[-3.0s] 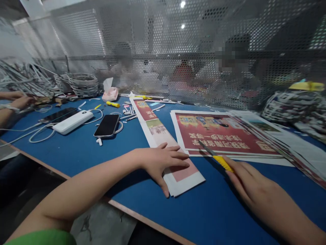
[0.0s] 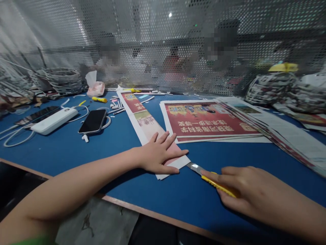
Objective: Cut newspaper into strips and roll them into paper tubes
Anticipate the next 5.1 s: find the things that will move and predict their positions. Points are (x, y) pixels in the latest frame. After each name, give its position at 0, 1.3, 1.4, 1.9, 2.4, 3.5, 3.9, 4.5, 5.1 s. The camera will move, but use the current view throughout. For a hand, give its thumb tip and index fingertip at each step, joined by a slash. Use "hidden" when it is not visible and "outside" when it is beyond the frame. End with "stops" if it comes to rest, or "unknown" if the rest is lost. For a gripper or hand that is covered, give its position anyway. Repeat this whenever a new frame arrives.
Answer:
yellow utility knife: hidden (215, 182) (218, 182) (249, 190) (230, 190) (224, 180) (222, 178) (220, 177) (218, 175)
left hand: (181, 174)/(189, 151) (181, 175)/(188, 156) (181, 178)/(187, 153) (176, 178)/(181, 145) (176, 162)/(185, 152) (179, 167)/(184, 151) (185, 174)/(187, 150) (186, 175)/(188, 151) unknown

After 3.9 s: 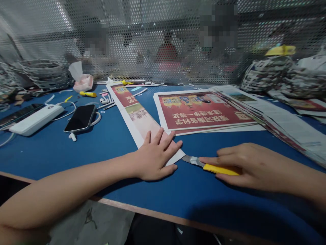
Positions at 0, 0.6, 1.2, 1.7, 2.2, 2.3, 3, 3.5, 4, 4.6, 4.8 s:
yellow utility knife: (218, 169) (215, 168) (213, 166) (213, 167) (197, 180) (200, 176) (206, 179) (207, 169) (207, 174) (208, 172) (206, 171)
folded newspaper strip: (140, 116) (137, 116) (137, 115) (136, 114) (132, 115) stops
right hand: (219, 171)/(196, 161) (215, 169)/(194, 160) (214, 168)/(192, 159) (214, 169)/(192, 159) (199, 179)/(178, 168) (202, 177)/(181, 166) (208, 178)/(186, 167) (212, 171)/(194, 162) (217, 178)/(195, 166) (217, 176)/(195, 164) (216, 175)/(194, 165)

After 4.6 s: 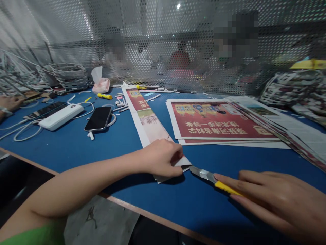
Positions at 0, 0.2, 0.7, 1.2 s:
right hand: (236, 194)/(210, 177) (234, 193)/(209, 179) (230, 194)/(209, 179) (228, 193)/(208, 181)

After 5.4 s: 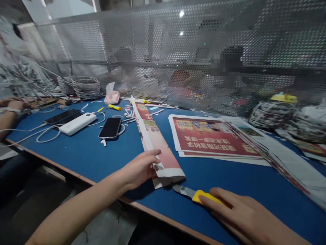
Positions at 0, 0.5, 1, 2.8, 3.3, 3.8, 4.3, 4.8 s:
yellow utility knife: hidden (212, 202) (209, 214) stops
folded newspaper strip: (152, 132) (153, 134) (150, 138) stops
left hand: (160, 160)/(163, 151) (156, 167)/(161, 153) (148, 175)/(153, 159) (177, 192)/(178, 167) (177, 204)/(176, 171) (172, 193)/(173, 184) (170, 198)/(176, 179) (169, 209)/(172, 194)

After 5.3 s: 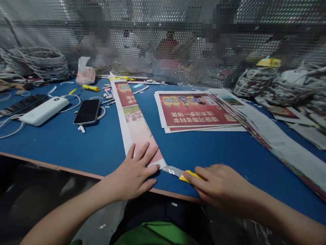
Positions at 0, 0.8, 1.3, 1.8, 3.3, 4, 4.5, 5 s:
yellow utility knife: (191, 176) (191, 174) (189, 171) (186, 167) (185, 166) (186, 164) (185, 164) (184, 167)
left hand: (156, 181)/(158, 170) (156, 181)/(159, 170) (156, 181)/(156, 172) (156, 180)/(155, 172) (147, 169)/(162, 158) stops
right hand: (196, 183)/(184, 176) (196, 181)/(186, 175) (195, 178)/(184, 172) (191, 173)/(182, 169) (191, 172)/(180, 165) (192, 170)/(183, 165) stops

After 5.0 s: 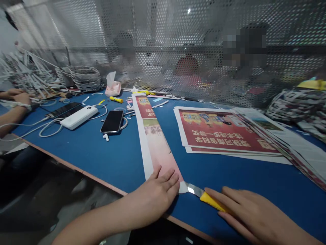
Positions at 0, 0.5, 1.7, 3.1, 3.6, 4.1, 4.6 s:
left hand: (169, 194)/(183, 183) (165, 193)/(176, 188) (166, 187)/(170, 186) (166, 191)/(174, 186) (172, 205)/(173, 199) (179, 195)/(174, 162) (179, 195)/(173, 162)
right hand: (224, 208)/(206, 194) (220, 214)/(204, 201) (218, 206)/(203, 195) (213, 200)/(200, 191) (217, 207)/(202, 197) (216, 211)/(204, 200) (216, 207)/(202, 198)

